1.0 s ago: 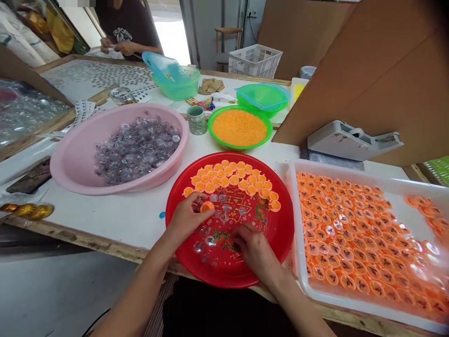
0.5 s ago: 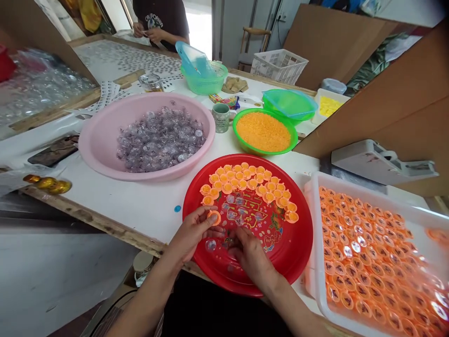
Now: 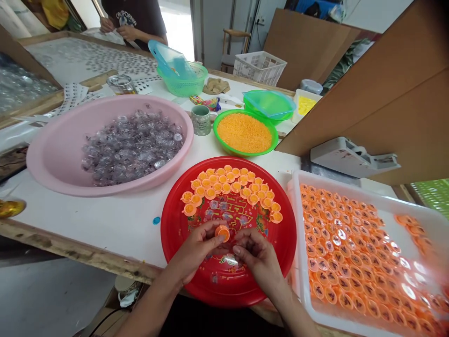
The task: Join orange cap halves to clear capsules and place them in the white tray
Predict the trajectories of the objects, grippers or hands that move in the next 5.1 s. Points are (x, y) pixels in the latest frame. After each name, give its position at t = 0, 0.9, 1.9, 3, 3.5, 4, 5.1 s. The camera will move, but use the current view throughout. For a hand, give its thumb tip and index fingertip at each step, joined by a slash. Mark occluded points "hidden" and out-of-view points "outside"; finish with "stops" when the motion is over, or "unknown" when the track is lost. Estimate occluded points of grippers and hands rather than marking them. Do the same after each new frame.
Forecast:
orange cap half: (222, 233) (236, 237) (244, 239) hidden hidden hidden hidden
orange cap half: hidden hidden hidden (259, 196) (223, 210) (192, 224) (235, 240)
clear capsule: hidden hidden hidden hidden hidden (210, 234) (237, 241)
left hand: (228, 232)/(228, 223) (241, 240)/(241, 225) (242, 245)/(243, 229) (258, 202)/(260, 195) (229, 213)/(231, 208) (199, 228)/(198, 215) (237, 234)/(241, 232)
right hand: (233, 245)/(236, 243) (248, 237)/(246, 234) (246, 243)/(242, 236) unknown

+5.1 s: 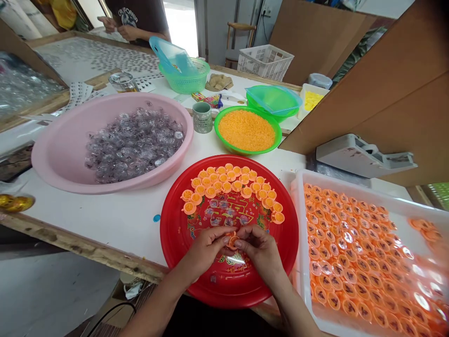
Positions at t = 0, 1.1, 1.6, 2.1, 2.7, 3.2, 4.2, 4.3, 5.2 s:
orange cap half: (233, 241) (246, 238) hidden hidden hidden hidden hidden hidden hidden
clear capsule: (234, 242) (247, 239) hidden hidden hidden hidden hidden hidden hidden
orange cap half: hidden hidden hidden (251, 191) (223, 228) (219, 234) (236, 242) (234, 237) (238, 238)
clear capsule: hidden hidden hidden hidden hidden (244, 234) (238, 243) (236, 239) (240, 239)
left hand: (234, 235)/(240, 232) (239, 244)/(245, 231) unknown
right hand: (234, 240)/(239, 241) (250, 244)/(245, 235) unknown

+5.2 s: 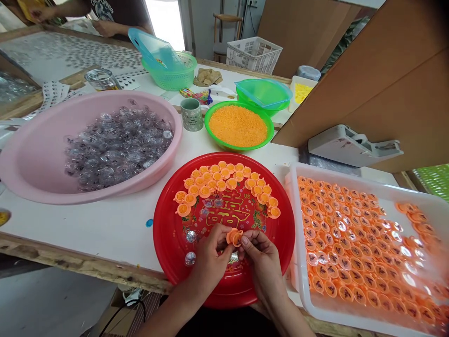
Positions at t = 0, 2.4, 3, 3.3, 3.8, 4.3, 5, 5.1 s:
orange cap half: hidden (236, 187) (216, 233) (199, 224) (207, 226) (216, 230) (236, 239) (235, 238)
left hand: (238, 243)/(236, 235) (233, 188)/(238, 185) (216, 235)/(220, 225) (200, 229)/(207, 218) (211, 232)/(213, 218) (221, 236)/(219, 220) (236, 240)/(240, 228) (236, 241)/(241, 229)

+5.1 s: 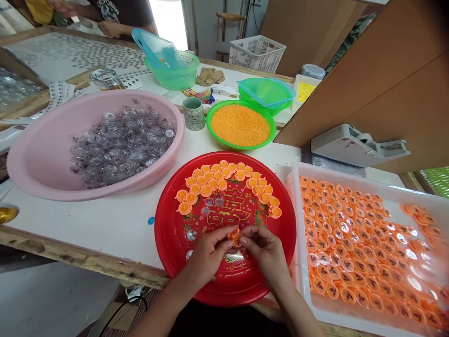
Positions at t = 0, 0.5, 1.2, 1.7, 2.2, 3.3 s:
left hand: (237, 240)/(242, 229) (243, 242)/(243, 228) (244, 245)/(243, 229) (245, 246)/(242, 231) (242, 237)/(238, 225) (246, 246)/(243, 233)
right hand: (240, 238)/(243, 235) (243, 240)/(248, 238) (247, 241)/(249, 244) (244, 240)/(247, 237) (242, 241)/(241, 235) (252, 247)/(248, 246)

